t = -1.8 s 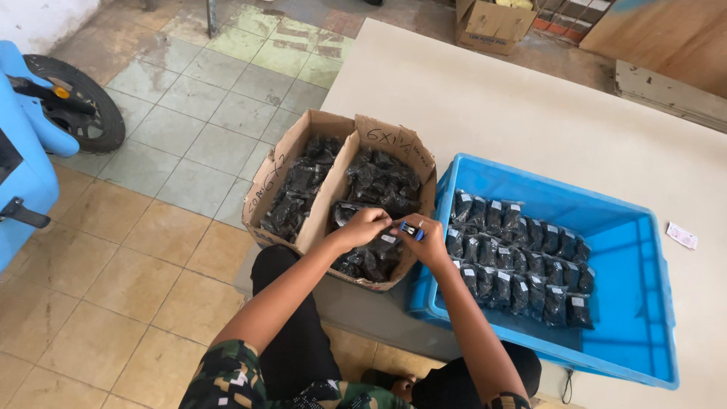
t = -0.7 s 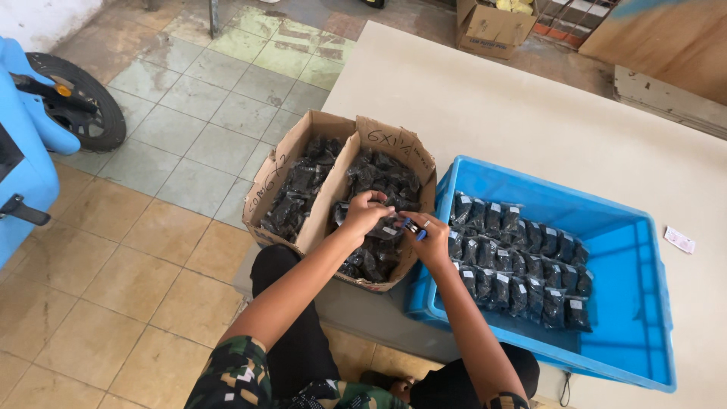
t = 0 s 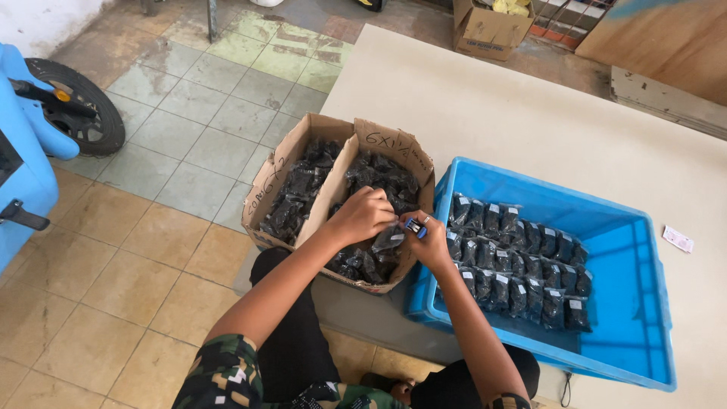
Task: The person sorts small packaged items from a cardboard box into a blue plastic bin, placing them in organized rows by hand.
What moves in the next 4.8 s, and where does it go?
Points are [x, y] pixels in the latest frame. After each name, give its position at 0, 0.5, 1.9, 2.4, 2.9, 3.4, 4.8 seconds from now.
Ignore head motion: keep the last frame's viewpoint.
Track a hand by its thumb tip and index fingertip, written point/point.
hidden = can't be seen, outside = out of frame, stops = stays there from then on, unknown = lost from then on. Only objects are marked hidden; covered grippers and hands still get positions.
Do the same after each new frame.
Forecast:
small blue stapler: [416, 227] [410, 233] [411, 221] [416, 224] [417, 224] [429, 215] [388, 233]
labeled packet of black screws: [390, 239] [391, 250] [390, 238] [393, 237] [391, 240] [389, 235] [377, 245]
left hand: [393, 222]/[394, 220] [397, 232]/[389, 232] [399, 213]/[397, 218] [397, 222]/[397, 221] [394, 228]/[400, 224] [386, 227]/[392, 228] [379, 232]/[382, 233]
right hand: [402, 223]/[402, 222] [402, 231]/[400, 225] [403, 219]/[402, 213] [406, 221]/[406, 219] [402, 221]/[405, 220] [414, 217]/[423, 206] [387, 243]/[390, 226]

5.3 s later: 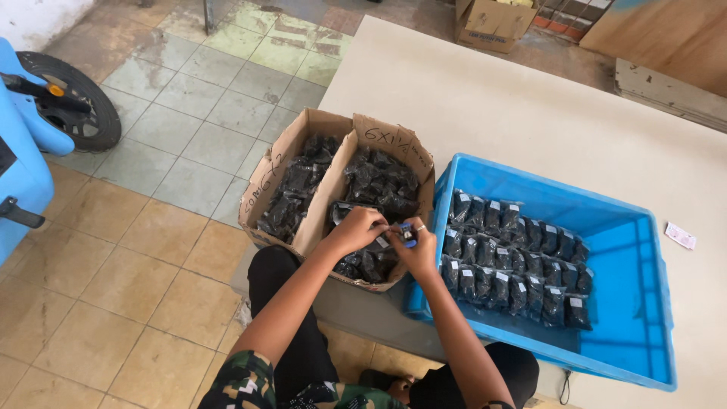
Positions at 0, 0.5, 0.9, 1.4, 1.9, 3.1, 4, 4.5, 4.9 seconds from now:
small blue stapler: [407, 234] [414, 227] [418, 227] [417, 225] [393, 232] [386, 235] [387, 236] [393, 222] [395, 222]
labeled packet of black screws: [381, 242] [382, 238] [383, 231] [383, 231] [379, 233] [375, 234] [377, 238] [380, 230] [375, 218]
left hand: [387, 226]/[387, 227] [395, 242]/[392, 226] [393, 238]/[395, 221] [389, 232]/[390, 219] [387, 237]/[387, 226] [380, 244]/[379, 221] [383, 250]/[381, 222] [387, 244]/[381, 215] [384, 217]/[381, 204]
right hand: [388, 237]/[401, 230] [395, 228]/[402, 220] [396, 224]/[404, 223] [401, 230]/[415, 216] [389, 239]/[392, 212] [384, 244]/[388, 217] [387, 246]/[389, 227] [393, 228]/[391, 214] [388, 232]/[399, 214]

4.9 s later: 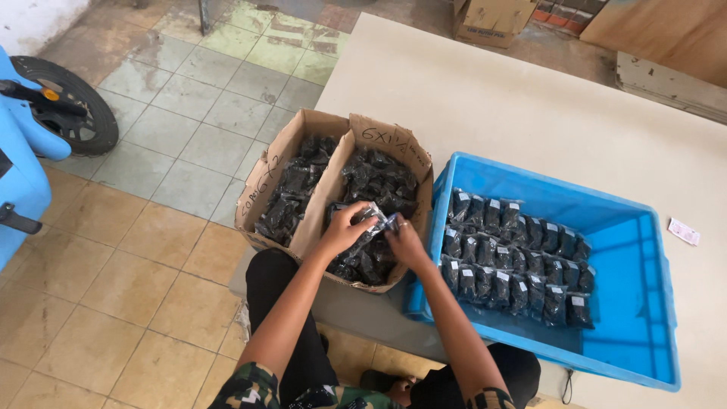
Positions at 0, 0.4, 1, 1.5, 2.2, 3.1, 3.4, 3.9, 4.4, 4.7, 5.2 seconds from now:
labeled packet of black screws: [370, 220] [364, 221] [378, 210] [380, 214] [384, 206] [382, 207] [386, 204] [380, 194] [381, 196] [387, 200] [386, 202]
left hand: [380, 219]/[376, 206] [371, 220]/[366, 213] [370, 209]/[369, 205] [379, 229]/[371, 218] [379, 213]/[380, 206] [375, 221]/[371, 213] [378, 216]/[377, 211] [380, 206]/[373, 200] [379, 202]/[371, 203] [374, 219]/[374, 204] [370, 222]/[377, 203]
right hand: [385, 234]/[396, 215] [361, 272]/[371, 263] [375, 222]/[375, 214] [383, 227]/[382, 220] [384, 225]/[399, 203] [385, 223]/[389, 210] [389, 220]/[394, 206] [378, 205]/[389, 189] [382, 202]/[392, 189] [389, 200]/[398, 190] [385, 199]/[397, 198]

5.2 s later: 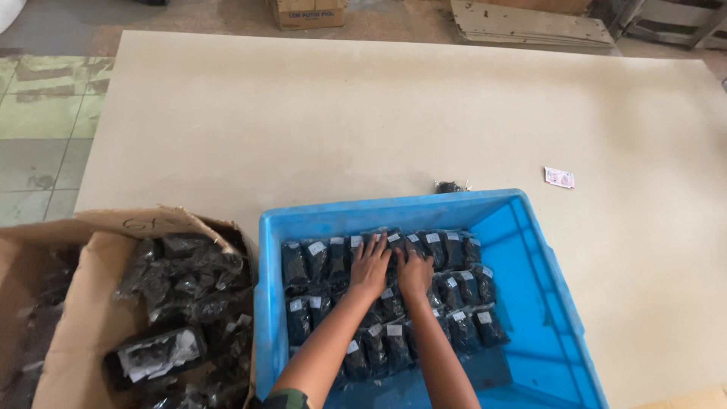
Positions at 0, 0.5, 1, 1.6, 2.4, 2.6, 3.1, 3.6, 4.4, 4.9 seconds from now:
labeled packet of black screws: [395, 245] [512, 268] stops
clear packet of black screws: hidden hidden hidden hidden [385, 267] [388, 267] [395, 265] [385, 277] [386, 292] [380, 296]
left hand: [382, 272]/[390, 252] [384, 278]/[401, 240] [363, 272]/[361, 249] [368, 291]/[369, 271] [391, 287]/[383, 248] [395, 279]/[388, 250] [385, 296]/[371, 259] [377, 264]/[378, 261] [387, 279]/[387, 271] [378, 280]/[380, 274]
right hand: [397, 247]/[408, 245] [389, 255]/[411, 226] [367, 274]/[386, 246] [390, 252]/[396, 220] [391, 268]/[397, 264] [397, 270]/[398, 268] [432, 262]/[425, 260] [409, 276]/[420, 270] [399, 277]/[398, 277] [393, 281]/[392, 281]

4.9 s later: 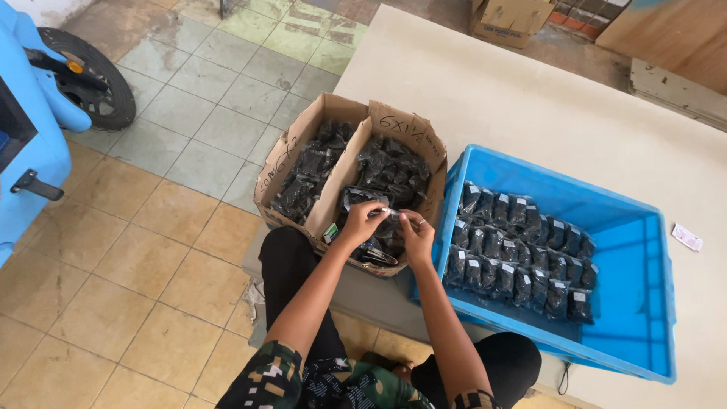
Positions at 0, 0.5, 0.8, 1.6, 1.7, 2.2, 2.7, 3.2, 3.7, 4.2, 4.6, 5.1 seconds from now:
clear packet of black screws: [389, 227] [389, 228] [390, 229] [392, 227] [390, 227] [388, 225] [390, 233] [384, 227] [383, 230] [386, 227] [372, 209] [360, 219]
left hand: [387, 212]/[388, 207] [391, 213]/[393, 212] [392, 211]/[394, 202] [391, 212]/[392, 211] [390, 214]/[390, 212] [389, 212]/[392, 209] [391, 217]/[395, 215] [389, 210]/[391, 208] [383, 195]/[397, 189] [394, 213]/[393, 208] [375, 203]/[375, 204] [363, 200]/[364, 203]
right hand: [401, 213]/[400, 214] [396, 217]/[396, 211] [401, 213]/[397, 213] [404, 209]/[402, 209] [404, 211]/[402, 211] [397, 212]/[394, 209] [393, 225]/[394, 220] [394, 220]/[388, 213] [391, 208]/[390, 207] [392, 207]/[393, 207] [372, 240]/[372, 238] [371, 251]/[375, 236]

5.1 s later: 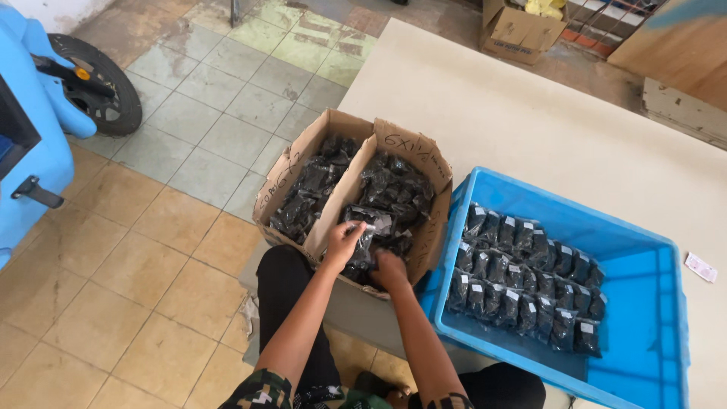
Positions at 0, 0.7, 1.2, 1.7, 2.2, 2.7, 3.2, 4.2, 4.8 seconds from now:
clear packet of black screws: [361, 244] [384, 254] [392, 254] [389, 255] [391, 259] [392, 253] [390, 251] [394, 249] [398, 255]
silver and black stapler: [376, 273] [400, 249] [409, 251] [404, 249] [405, 252] [402, 243] [404, 242] [419, 238] [440, 241]
left hand: [365, 225]/[365, 227] [391, 230]/[393, 230] [397, 231]/[399, 234] [394, 233]/[398, 236] [399, 236]/[401, 239] [400, 230]/[401, 234] [396, 227]/[398, 231] [393, 227]/[395, 228] [398, 240]/[406, 219]
right hand: [371, 274]/[376, 259] [389, 264]/[405, 245] [400, 253]/[411, 237] [399, 255]/[410, 233] [400, 256]/[409, 234] [398, 248]/[402, 229] [398, 241]/[398, 229] [395, 243]/[406, 224] [415, 239]/[429, 236]

